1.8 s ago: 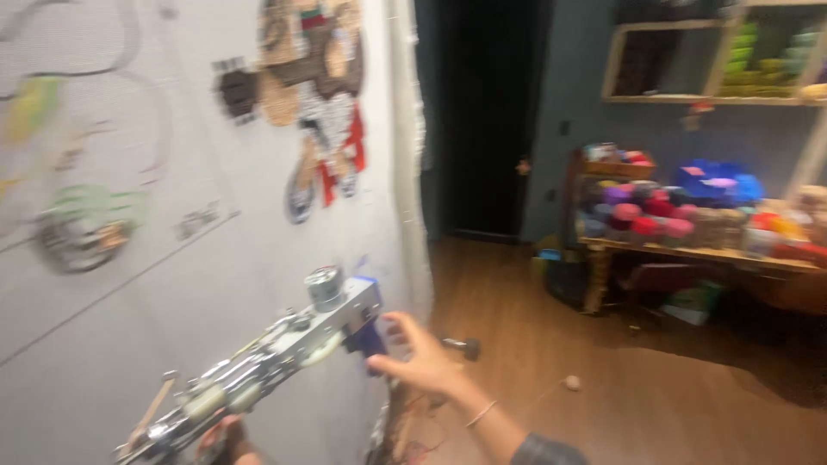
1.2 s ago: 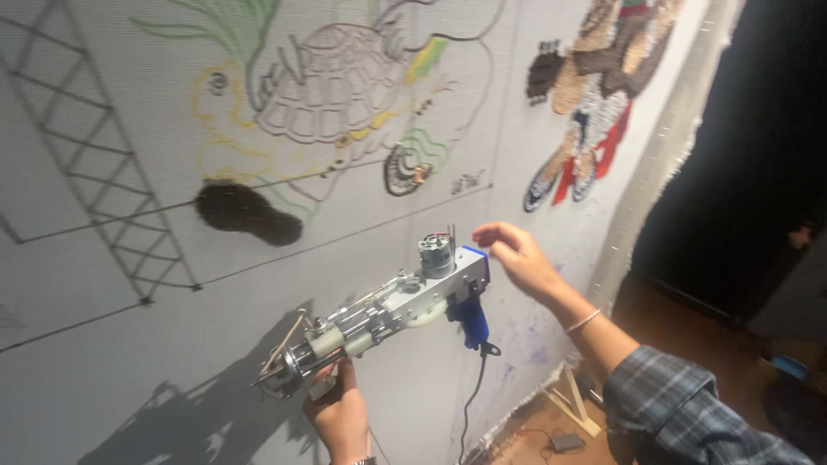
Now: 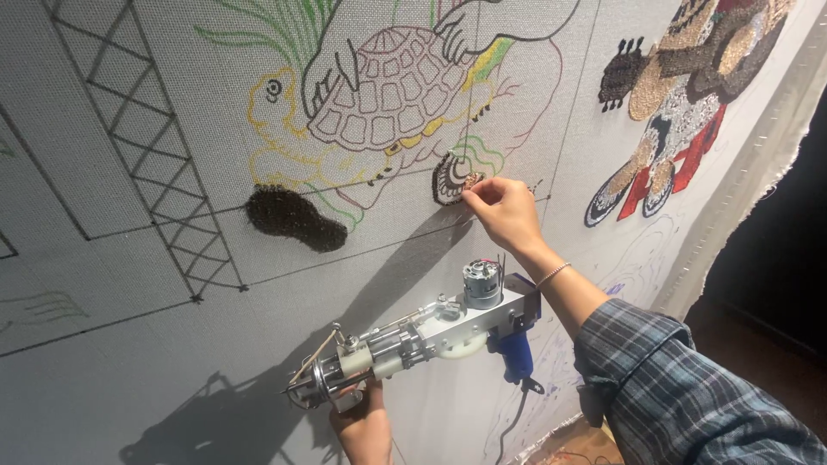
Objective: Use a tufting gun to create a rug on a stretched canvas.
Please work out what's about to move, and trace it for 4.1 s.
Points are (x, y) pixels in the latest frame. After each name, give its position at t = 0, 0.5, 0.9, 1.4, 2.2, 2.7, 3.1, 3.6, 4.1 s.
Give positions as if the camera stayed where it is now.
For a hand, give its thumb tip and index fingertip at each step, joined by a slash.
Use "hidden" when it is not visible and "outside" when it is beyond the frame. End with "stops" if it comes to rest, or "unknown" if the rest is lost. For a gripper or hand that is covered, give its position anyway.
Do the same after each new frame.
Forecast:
silver tufting gun with blue handle: (426, 336) (407, 331) (401, 333) (405, 335) (415, 339) stops
left hand: (376, 377)/(368, 368) (363, 378)/(361, 376) (359, 382)/(357, 379) (362, 384)/(362, 385) (368, 384)/(357, 373) (370, 385)/(364, 381) (371, 389)/(363, 379) (373, 389)/(359, 377) (370, 394)/(355, 384)
right hand: (467, 195)/(472, 196) (459, 200)/(469, 197) (467, 200)/(471, 202) (463, 195)/(466, 184) (469, 194)/(477, 188) (482, 191)/(489, 188) (468, 197)/(474, 190) (476, 194)/(480, 189) (476, 191)/(481, 186)

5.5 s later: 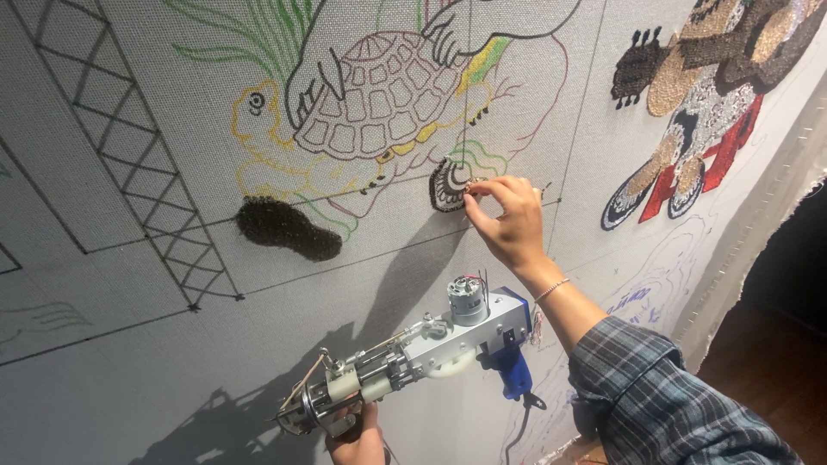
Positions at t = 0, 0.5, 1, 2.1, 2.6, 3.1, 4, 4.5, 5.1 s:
right hand: (467, 201)/(472, 193) (467, 198)/(474, 197) (483, 200)/(492, 201) (484, 198)/(491, 199) (465, 202)/(475, 198) (479, 203)/(488, 202) (482, 188)/(488, 187) (474, 189)/(476, 183) (488, 182)/(494, 183)

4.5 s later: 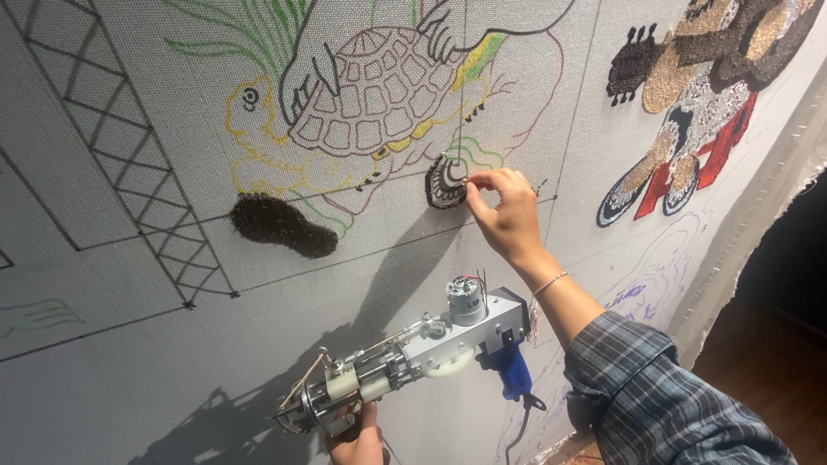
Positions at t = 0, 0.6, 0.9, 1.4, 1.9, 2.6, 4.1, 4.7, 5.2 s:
left hand: (373, 402)/(365, 393) (374, 405)/(364, 395) (377, 405)/(365, 394) (376, 406)/(365, 395) (379, 405)/(368, 394) (380, 403)/(370, 394) (376, 410)/(368, 402) (374, 409)/(366, 403) (371, 407)/(369, 412)
right hand: (470, 188)/(472, 182) (484, 181)/(490, 182) (466, 189)/(469, 181) (481, 177)/(486, 173) (468, 184)/(471, 180) (461, 184)/(468, 183) (475, 222)/(459, 198) (481, 222)/(466, 196) (475, 223)/(459, 188)

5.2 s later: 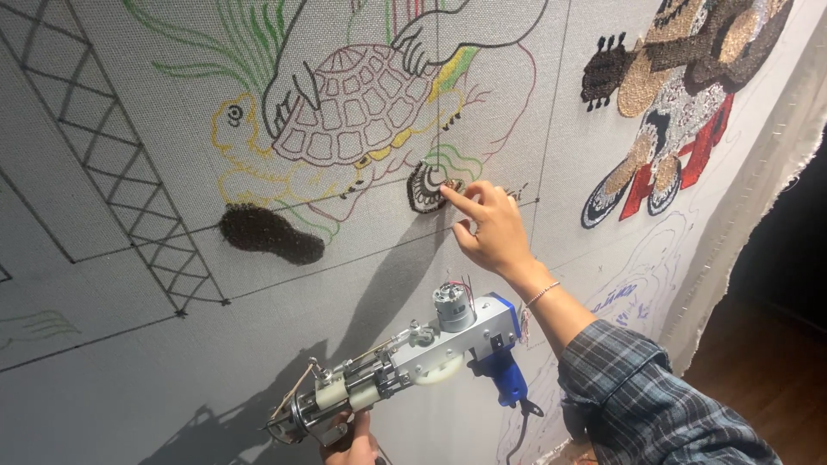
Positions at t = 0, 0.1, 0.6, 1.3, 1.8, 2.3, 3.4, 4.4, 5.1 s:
silver tufting gun with blue handle: (407, 358) (407, 357) (444, 323) (592, 287) (614, 267) (610, 251) (600, 246) (565, 238) (554, 246)
left hand: (366, 408)/(365, 413) (366, 407)/(364, 412) (383, 378)/(380, 372) (502, 294)/(501, 296) (526, 279)/(524, 285) (525, 261)/(521, 268) (522, 256)/(515, 266) (497, 242)/(486, 252) (488, 247)/(480, 254)
right hand: (460, 225)/(443, 191) (463, 223)/(446, 189) (579, 337)/(515, 340) (667, 342)/(635, 351) (683, 322)/(652, 337) (673, 305)/(648, 319) (666, 298)/(641, 314) (617, 293)/(607, 303) (593, 304)/(573, 315)

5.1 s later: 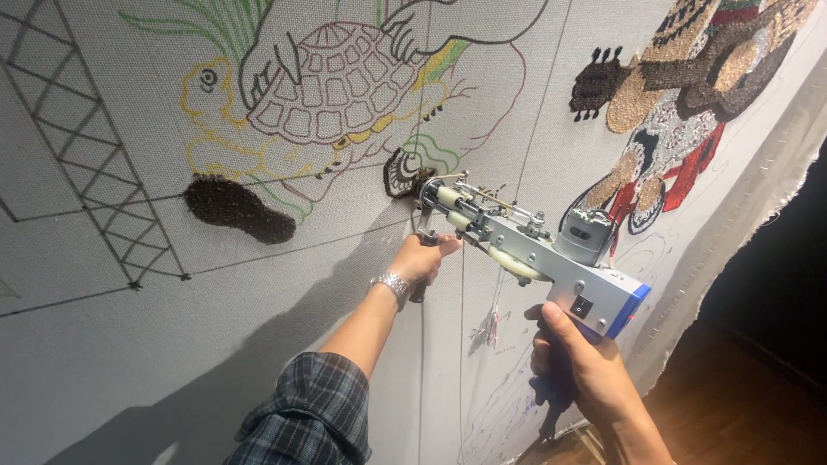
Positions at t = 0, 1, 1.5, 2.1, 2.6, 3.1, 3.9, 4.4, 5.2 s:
silver tufting gun with blue handle: (523, 248) (519, 242) (522, 240) (525, 239) (567, 271) (575, 288) (558, 300) (552, 303) (552, 309)
left hand: (461, 243)/(453, 249) (454, 238)/(452, 236) (456, 235)/(455, 234) (459, 235)/(457, 236) (498, 264)/(494, 259) (506, 280)/(497, 278) (434, 204)/(430, 196) (436, 209)/(424, 199) (437, 206)/(430, 208)
right hand: (549, 308)/(531, 317) (545, 300)/(528, 319) (548, 300)/(531, 317) (556, 300)/(539, 317) (620, 343)/(584, 341) (625, 355)/(584, 352) (610, 364)/(572, 364) (605, 369)/(566, 370) (603, 370)/(565, 373)

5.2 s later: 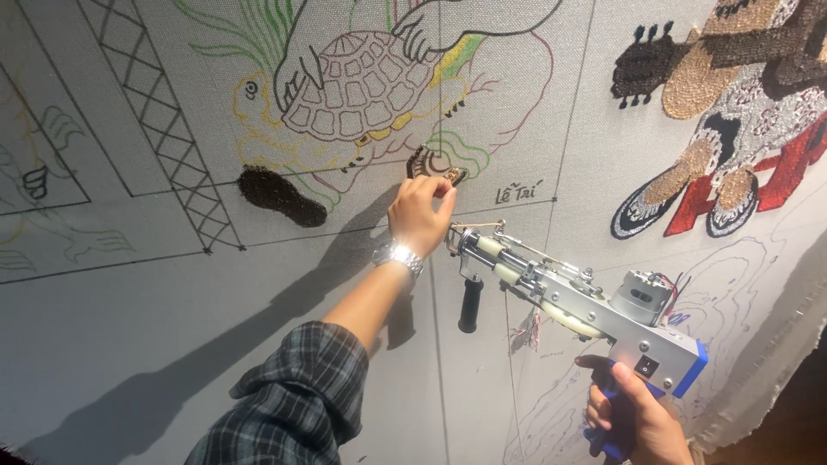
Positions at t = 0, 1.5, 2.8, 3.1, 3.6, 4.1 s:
left hand: (453, 192)/(448, 194) (466, 206)/(453, 203) (451, 191)/(443, 191) (448, 188)/(444, 192) (459, 210)/(451, 214) (448, 188)/(442, 192)
right hand: (617, 365)/(581, 366) (617, 363)/(584, 367) (620, 370)/(593, 371) (623, 371)/(603, 370) (624, 370)/(588, 375) (623, 371)/(590, 378)

